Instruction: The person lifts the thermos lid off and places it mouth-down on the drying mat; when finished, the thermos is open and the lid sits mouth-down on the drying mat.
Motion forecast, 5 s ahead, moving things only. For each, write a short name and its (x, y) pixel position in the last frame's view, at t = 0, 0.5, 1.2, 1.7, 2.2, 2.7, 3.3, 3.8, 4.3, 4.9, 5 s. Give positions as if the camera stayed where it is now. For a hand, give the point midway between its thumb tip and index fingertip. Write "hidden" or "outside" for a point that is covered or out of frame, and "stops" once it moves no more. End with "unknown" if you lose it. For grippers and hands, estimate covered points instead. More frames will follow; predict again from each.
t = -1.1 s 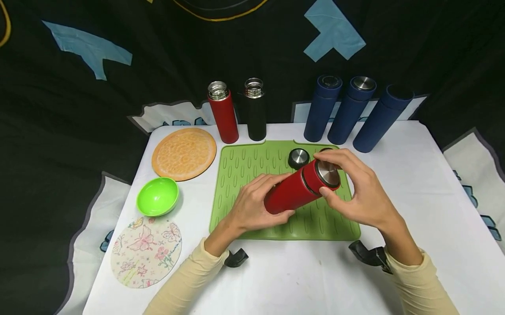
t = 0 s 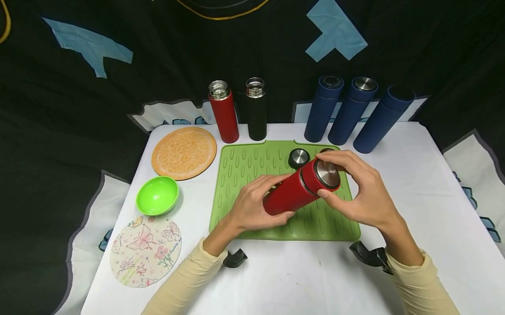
red thermos body: (287, 194) (289, 189) (269, 167) (268, 131) (284, 108) (288, 107) stops
red lid with steel top: (321, 177) (330, 168) (320, 169) (304, 176) (307, 180) (308, 182) (308, 183) (307, 177) (286, 165) (272, 160) (271, 160)
left hand: (285, 195) (281, 192) (259, 169) (260, 131) (276, 109) (280, 106) (281, 105) (275, 117) (249, 130) (241, 133) (241, 133)
right hand: (313, 174) (324, 167) (311, 167) (294, 175) (296, 180) (297, 182) (298, 183) (296, 177) (276, 164) (262, 159) (261, 159)

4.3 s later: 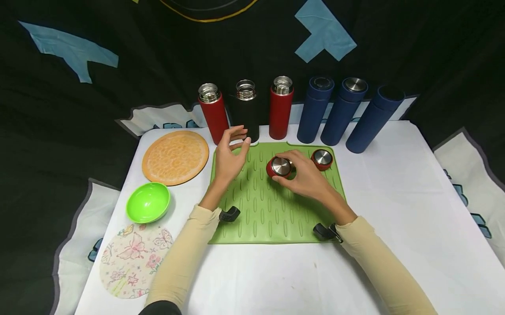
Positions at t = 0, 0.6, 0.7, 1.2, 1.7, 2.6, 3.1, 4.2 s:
red lid with steel top: (279, 168) (265, 162) stops
blue thermos body: (312, 118) (312, 118) (312, 118) (312, 118) (312, 118) (312, 118) (314, 117) (303, 140)
blue lid with black top: (320, 88) (320, 88) (320, 88) (320, 88) (320, 88) (320, 88) (321, 88) (312, 106)
left hand: (241, 133) (232, 136) (232, 136) (236, 138) (251, 135) (298, 120) (304, 110) (295, 131)
right hand: (269, 167) (255, 161) (254, 161) (252, 163) (283, 157) (323, 171) (327, 177) (331, 172)

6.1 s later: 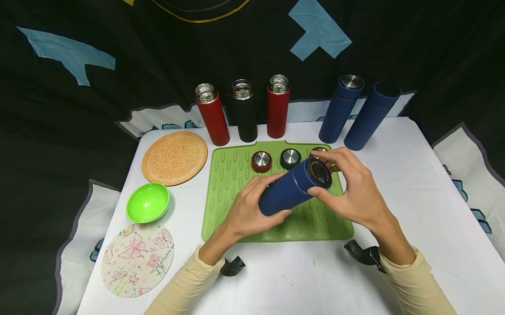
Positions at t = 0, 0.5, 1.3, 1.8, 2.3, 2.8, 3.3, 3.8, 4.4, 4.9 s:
blue thermos body: (282, 194) (282, 194) (281, 195) (283, 195) (283, 196) (281, 200) (277, 212) (280, 206) (277, 202) (268, 168)
blue lid with black top: (313, 174) (313, 176) (314, 177) (316, 179) (317, 181) (315, 187) (314, 194) (316, 192) (328, 189) (325, 179)
left hand: (280, 193) (280, 193) (280, 195) (281, 196) (281, 197) (280, 201) (277, 209) (278, 206) (270, 202) (260, 168)
right hand: (303, 171) (303, 172) (305, 175) (306, 177) (306, 179) (305, 185) (306, 196) (302, 191) (319, 188) (313, 178)

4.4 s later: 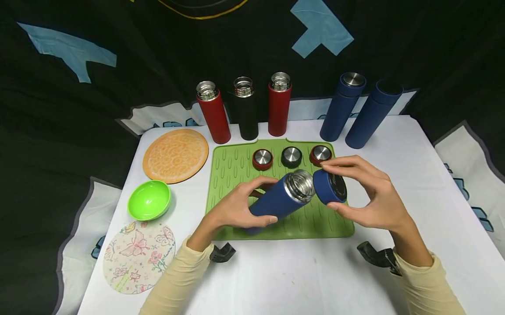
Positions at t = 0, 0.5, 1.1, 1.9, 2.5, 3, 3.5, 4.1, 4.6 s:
blue thermos body: (279, 200) (270, 166) (287, 136) (311, 107) stops
blue lid with black top: (330, 187) (326, 177) (324, 178) stops
left hand: (271, 200) (261, 166) (279, 136) (302, 106) (303, 104) (303, 104) (295, 117) (272, 145) (261, 155)
right hand: (320, 186) (314, 176) (312, 176) (322, 181) (326, 186) (327, 184) (339, 161) (365, 130) (368, 120)

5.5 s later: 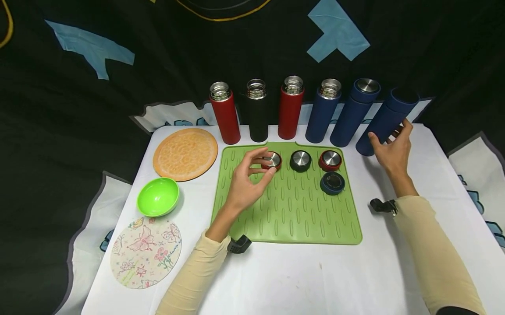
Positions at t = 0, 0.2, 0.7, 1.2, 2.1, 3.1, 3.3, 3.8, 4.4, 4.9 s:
blue thermos body: (380, 129) (380, 133) (379, 144) (341, 174) (309, 197) (309, 198) (310, 198) (310, 199) (310, 200) (311, 203)
blue lid with black top: (402, 99) (402, 100) (400, 109) (338, 135) (279, 175) (279, 177) (279, 177) (280, 178) (280, 179) (281, 183)
left hand: (265, 159) (264, 159) (265, 159) (267, 162) (275, 172) (275, 176) (275, 176) (273, 176) (275, 178) (277, 180)
right hand: (376, 124) (376, 128) (373, 139) (335, 166) (299, 196) (300, 198) (299, 198) (300, 199) stops

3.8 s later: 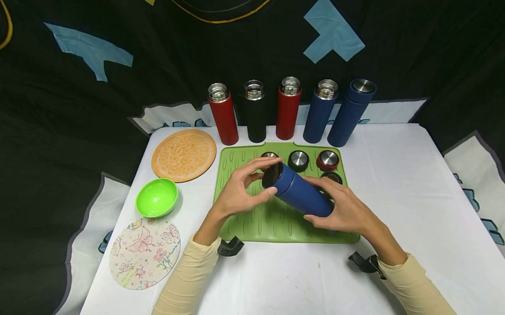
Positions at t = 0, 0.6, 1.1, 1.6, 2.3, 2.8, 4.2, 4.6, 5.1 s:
blue thermos body: (308, 198) (308, 199) (308, 202) (308, 201) (307, 201) (306, 200) (311, 204) (309, 200) (358, 171)
blue lid with black top: (278, 177) (277, 178) (278, 182) (278, 181) (275, 182) (275, 181) (280, 186) (266, 175) (248, 166)
left hand: (271, 175) (273, 178) (274, 180) (275, 180) (274, 179) (276, 177) (278, 185) (268, 171) (247, 163)
right hand: (298, 199) (299, 201) (299, 203) (300, 202) (299, 203) (299, 202) (303, 206) (309, 204) (351, 174)

